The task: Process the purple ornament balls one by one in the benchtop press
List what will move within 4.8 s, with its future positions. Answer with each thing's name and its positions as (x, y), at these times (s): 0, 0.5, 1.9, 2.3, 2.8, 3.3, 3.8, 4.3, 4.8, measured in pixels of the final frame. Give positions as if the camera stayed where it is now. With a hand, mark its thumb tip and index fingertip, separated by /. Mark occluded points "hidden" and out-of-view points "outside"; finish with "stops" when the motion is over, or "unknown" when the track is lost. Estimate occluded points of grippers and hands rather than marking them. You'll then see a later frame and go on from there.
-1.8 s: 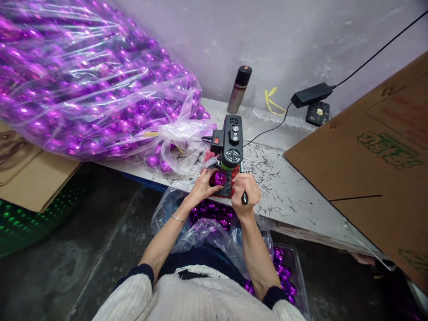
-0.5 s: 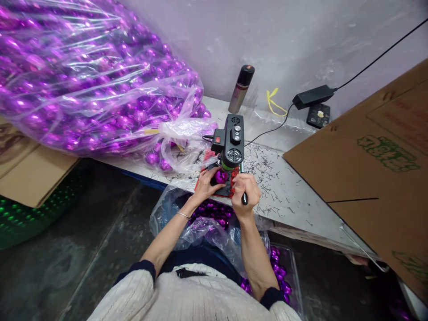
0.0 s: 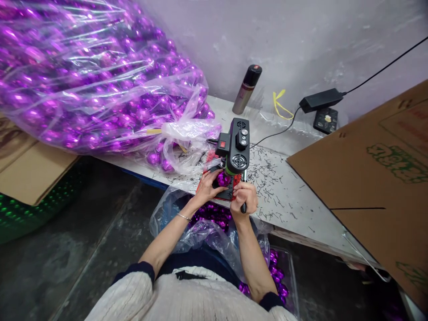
purple ornament ball: hidden hidden (196, 152) (202, 173) (219, 180) (222, 182) (221, 179) stops
left hand: (228, 188)/(223, 171) (227, 187)/(224, 171) (198, 153)/(194, 146) (195, 168)/(203, 171) (222, 186)/(217, 170) (225, 191)/(223, 174) (225, 185)/(222, 169) stops

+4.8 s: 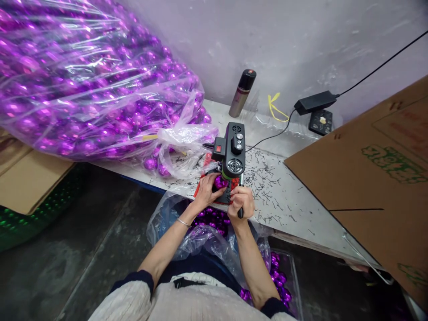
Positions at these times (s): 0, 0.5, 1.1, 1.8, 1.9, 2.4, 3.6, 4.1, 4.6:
black press lever handle: (241, 210) (236, 207) (245, 207) (243, 208) (244, 207) (245, 208) (252, 205) (241, 210) (239, 209)
purple ornament ball: (220, 182) (221, 180) (215, 214) hidden hidden hidden hidden hidden hidden
purple ornament ball: hidden hidden hidden (185, 155) (190, 160) (208, 174) (221, 181) stops
left hand: (225, 188)/(221, 175) (224, 186)/(221, 174) (212, 204)/(208, 186) (190, 159)/(186, 149) (192, 164)/(189, 153) (211, 174)/(206, 167) (224, 190)/(219, 174) stops
right hand: (236, 198)/(230, 200) (235, 199)/(228, 201) (241, 190)/(233, 199) (239, 191)/(231, 200) (239, 191)/(232, 200) (240, 191)/(232, 200) (245, 187)/(236, 195) (236, 198)/(229, 200) (237, 198)/(230, 202)

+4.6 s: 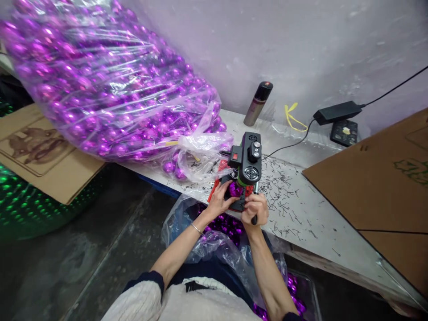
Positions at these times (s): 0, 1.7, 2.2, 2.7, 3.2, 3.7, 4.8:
black press lever handle: (254, 217) (258, 216) (263, 215) (269, 213) (269, 212) (265, 214) (256, 218)
purple ornament ball: hidden (200, 153) (212, 184) (221, 192) (229, 186) (235, 189) (235, 189)
left hand: (238, 198)/(233, 181) (201, 160)/(201, 145) (214, 179)/(213, 173) (222, 188)/(221, 184) (236, 195)/(227, 179) (240, 197)/(234, 180) (239, 197)/(235, 181)
right hand: (252, 205)/(245, 209) (254, 201)/(246, 209) (257, 197)/(249, 205) (261, 194)/(253, 203) (262, 192)/(254, 201) (257, 197)/(249, 201) (252, 205)/(244, 207)

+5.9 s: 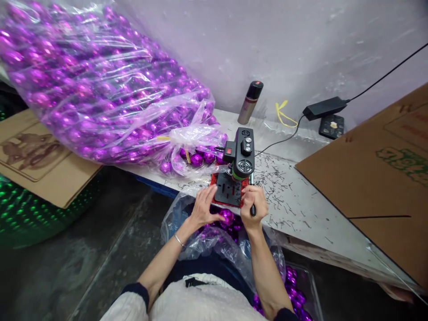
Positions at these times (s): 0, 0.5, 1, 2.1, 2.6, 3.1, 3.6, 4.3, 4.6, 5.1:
black press lever handle: (253, 209) (253, 207) (264, 200) (260, 204) (260, 204) (259, 204) (254, 209) (245, 208) (258, 206) (256, 206)
purple ornament ball: hidden (203, 161) (226, 182) (229, 182) (223, 180) (232, 183) (232, 183) (230, 185) (230, 185) (217, 216)
left hand: (225, 212)/(217, 184) (206, 158)/(200, 155) (229, 187)/(222, 176) (231, 191)/(226, 176) (223, 185)/(221, 174) (234, 191)/(230, 176) (233, 193)/(228, 177) (233, 193)/(229, 178) (233, 193)/(229, 177) (208, 158)/(201, 155)
right hand: (248, 193)/(241, 200) (248, 193)/(241, 201) (257, 182)/(247, 189) (253, 186)/(245, 194) (253, 187)/(245, 194) (253, 187)/(245, 193) (249, 193)/(241, 198) (244, 200)/(237, 202) (255, 189)/(245, 197) (251, 190)/(243, 198)

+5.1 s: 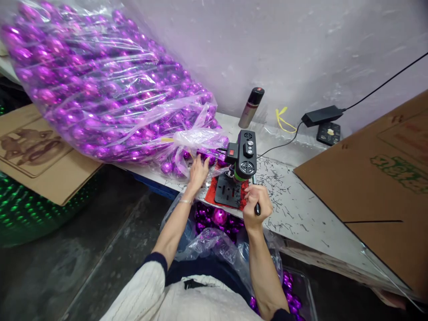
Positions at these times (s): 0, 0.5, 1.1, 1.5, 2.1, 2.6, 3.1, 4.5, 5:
black press lever handle: (257, 208) (262, 205) (266, 202) (265, 204) (252, 211) (251, 211) (265, 202) (254, 208) (255, 209)
purple ornament ball: (204, 159) (208, 163) (228, 186) (232, 187) (232, 187) (231, 187) (232, 186) hidden hidden
purple ornament ball: hidden hidden hidden hidden hidden hidden hidden (219, 157) (210, 177)
left hand: (209, 160)/(202, 156) (212, 163)/(208, 157) (232, 195)/(227, 179) (234, 196)/(230, 179) (235, 196)/(230, 179) (234, 196)/(230, 179) (234, 196)/(230, 179) (227, 163)/(224, 158) (216, 178)/(211, 167)
right hand: (253, 192)/(244, 200) (256, 188)/(247, 197) (259, 183)/(250, 192) (257, 186)/(249, 194) (247, 198)/(240, 201) (249, 200)/(241, 201) (258, 186)/(249, 196) (250, 193)/(243, 200) (251, 193)/(243, 201)

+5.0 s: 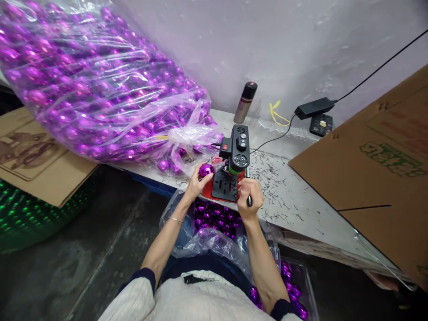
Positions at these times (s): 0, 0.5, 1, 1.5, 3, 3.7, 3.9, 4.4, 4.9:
black press lever handle: (249, 200) (258, 192) (257, 194) (248, 202) (252, 198) (249, 200) (253, 197) (258, 192) (257, 194)
purple ornament ball: (206, 172) (216, 180) (227, 181) (227, 181) (225, 205) hidden hidden hidden hidden
purple ornament ball: hidden hidden hidden hidden hidden (199, 153) (205, 167) (211, 182) (224, 181)
left hand: (211, 173)/(206, 163) (218, 178)/(215, 174) (232, 187)/(227, 173) (231, 189)/(225, 174) (227, 215)/(219, 188) (201, 148)/(201, 151) (202, 161)/(206, 163) (214, 179)/(212, 174) (228, 188)/(223, 174)
right hand: (245, 185)/(238, 193) (252, 175)/(243, 184) (249, 177)/(242, 186) (243, 189)/(236, 192) (248, 182)/(241, 191) (245, 186)/(237, 193) (248, 181)/(240, 189) (251, 174)/(244, 184) (249, 177)/(242, 186)

